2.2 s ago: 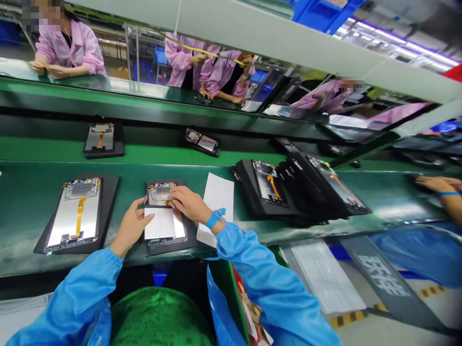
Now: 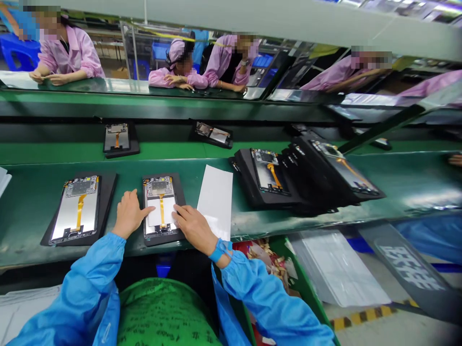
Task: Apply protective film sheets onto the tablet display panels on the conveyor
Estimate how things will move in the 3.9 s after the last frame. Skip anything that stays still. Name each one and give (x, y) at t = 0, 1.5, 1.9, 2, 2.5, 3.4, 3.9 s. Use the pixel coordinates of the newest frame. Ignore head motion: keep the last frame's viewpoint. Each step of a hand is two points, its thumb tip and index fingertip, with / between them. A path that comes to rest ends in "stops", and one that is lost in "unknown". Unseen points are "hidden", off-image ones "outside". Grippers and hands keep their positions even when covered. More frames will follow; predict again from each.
tablet display panel on black foam pad: (161, 208) (184, 136) stops
tablet display panel on black foam pad: (119, 139) (143, 141) (148, 137) (145, 134) (146, 213) stops
left hand: (150, 205)/(139, 193) (138, 130)/(133, 136) (141, 124)/(141, 127) (136, 123)/(138, 127) (136, 206)/(130, 194) (196, 253)/(206, 240) (196, 254)/(207, 240)

